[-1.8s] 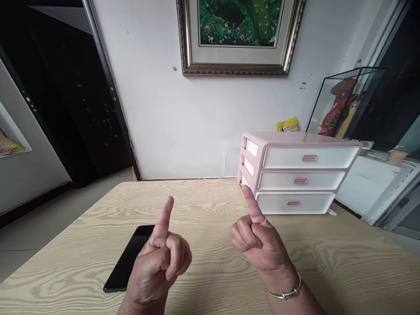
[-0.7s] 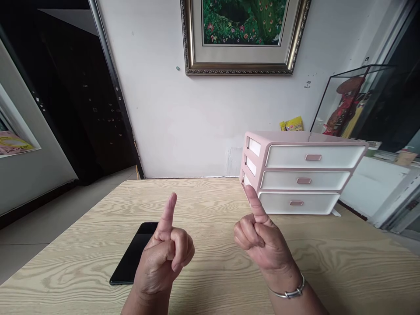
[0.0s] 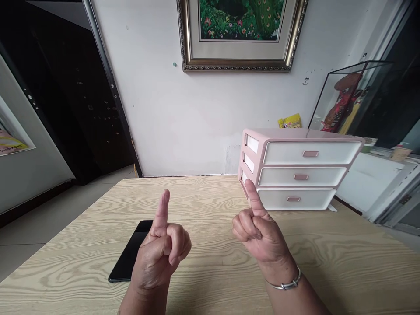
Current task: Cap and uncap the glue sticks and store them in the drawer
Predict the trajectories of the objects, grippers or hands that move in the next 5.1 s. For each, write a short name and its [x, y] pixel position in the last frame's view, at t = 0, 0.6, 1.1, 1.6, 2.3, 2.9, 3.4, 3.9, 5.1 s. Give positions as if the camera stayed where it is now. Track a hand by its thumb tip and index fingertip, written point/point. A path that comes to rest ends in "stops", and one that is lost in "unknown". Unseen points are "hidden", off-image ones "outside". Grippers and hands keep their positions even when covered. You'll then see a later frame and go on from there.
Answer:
white plastic drawer with pink handle: [295, 199] [295, 199] [295, 199] [295, 199] [294, 202] [295, 202] [304, 212] [319, 229] [311, 227]
left hand: [176, 242]/[165, 191] [175, 241]/[165, 192] [176, 237]/[166, 191] [202, 233]/[207, 226] [208, 253]/[209, 261] [207, 251]/[208, 258] [206, 253]/[209, 261] [206, 256]/[208, 261] [205, 258]/[212, 263]
right hand: [245, 217]/[244, 181] [246, 218]/[244, 180] [243, 216]/[239, 180] [241, 210]/[241, 202] [290, 197]/[287, 201] [289, 196]/[288, 200] [299, 206]/[299, 212] [311, 225]/[313, 232] [272, 196]/[277, 191]

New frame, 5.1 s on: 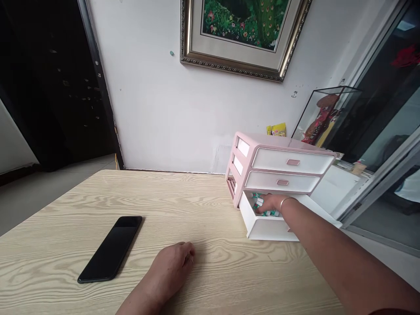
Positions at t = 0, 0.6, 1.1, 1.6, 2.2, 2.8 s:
green and white glue stick: hidden hidden hidden hidden [268, 200] [214, 236]
bunch of green and white glue sticks: hidden hidden hidden hidden [270, 197] [220, 237]
left hand: [188, 256]/[194, 261] [187, 256]/[194, 261] [188, 257]/[195, 261] [187, 257]/[195, 260] [188, 256]/[194, 259] [195, 253]/[193, 223]
right hand: [256, 198]/[260, 193] [259, 214]/[255, 202] [265, 221]/[255, 213] [258, 214]/[259, 210] [275, 205]/[271, 198] [217, 254]/[210, 237]

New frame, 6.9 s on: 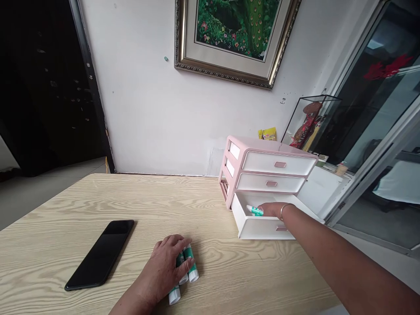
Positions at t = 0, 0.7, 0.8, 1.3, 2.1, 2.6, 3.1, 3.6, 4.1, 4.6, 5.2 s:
pair of green and white glue sticks: [256, 211] [221, 245] [215, 251] [200, 259] stops
pair of green and white glue sticks: hidden hidden hidden hidden hidden hidden hidden hidden hidden [248, 213] [248, 196]
right hand: [261, 220]/[260, 216] [212, 255]/[216, 249] [205, 256]/[210, 253] [202, 257]/[208, 261] [272, 223]/[270, 218] unknown

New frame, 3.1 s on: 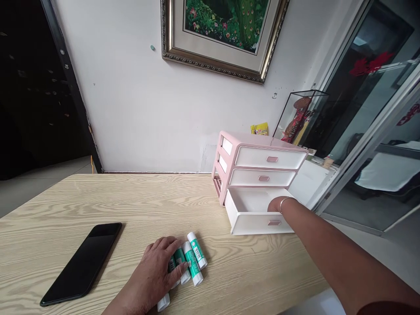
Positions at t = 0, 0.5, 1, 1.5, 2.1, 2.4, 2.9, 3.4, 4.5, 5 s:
white plastic drawer with pink handle: [271, 221] [271, 221] [271, 221] [271, 221] [271, 221] [271, 221] [271, 221] [271, 221] [259, 201] [258, 199]
pair of green and white glue sticks: hidden hidden hidden [241, 208] [241, 192] [229, 216] [202, 239] [210, 250] stops

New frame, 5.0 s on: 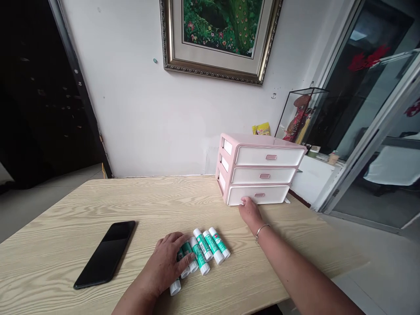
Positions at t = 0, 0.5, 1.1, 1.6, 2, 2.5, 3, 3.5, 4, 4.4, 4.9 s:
green and white glue stick: [175, 286] [172, 270] stops
left hand: [193, 253]/[194, 238] [173, 222]/[169, 197] [163, 219]/[153, 173] [154, 223]/[147, 178] [158, 226]/[151, 181] [159, 225]/[154, 181] [161, 225]/[156, 182] [168, 219]/[174, 205] [179, 215]/[180, 222] stops
right hand: [242, 207]/[240, 200] [208, 210]/[203, 188] [222, 193]/[217, 168] [221, 200]/[217, 169] [223, 204]/[220, 172] [224, 209]/[222, 172] [222, 209]/[219, 173] [216, 209]/[209, 198] [197, 217]/[192, 220] stops

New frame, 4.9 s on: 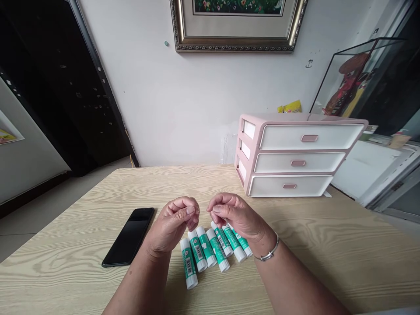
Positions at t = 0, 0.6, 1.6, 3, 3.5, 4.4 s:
green and white glue stick: [188, 262] [188, 262] [188, 262] [188, 252] [191, 251] [202, 223]
pair of green and white glue sticks: [238, 242] [238, 242] [238, 242] [229, 232] [236, 238] [236, 238]
left hand: [194, 208]/[195, 216] [194, 208]/[195, 216] [190, 205]/[192, 211] [196, 249]/[193, 233] [191, 243]/[186, 225] [201, 215]/[204, 208]
right hand: [214, 208]/[209, 211] [214, 208]/[209, 211] [217, 206]/[212, 207] [237, 225]/[236, 224] [226, 207]/[222, 203] [230, 200]/[223, 204]

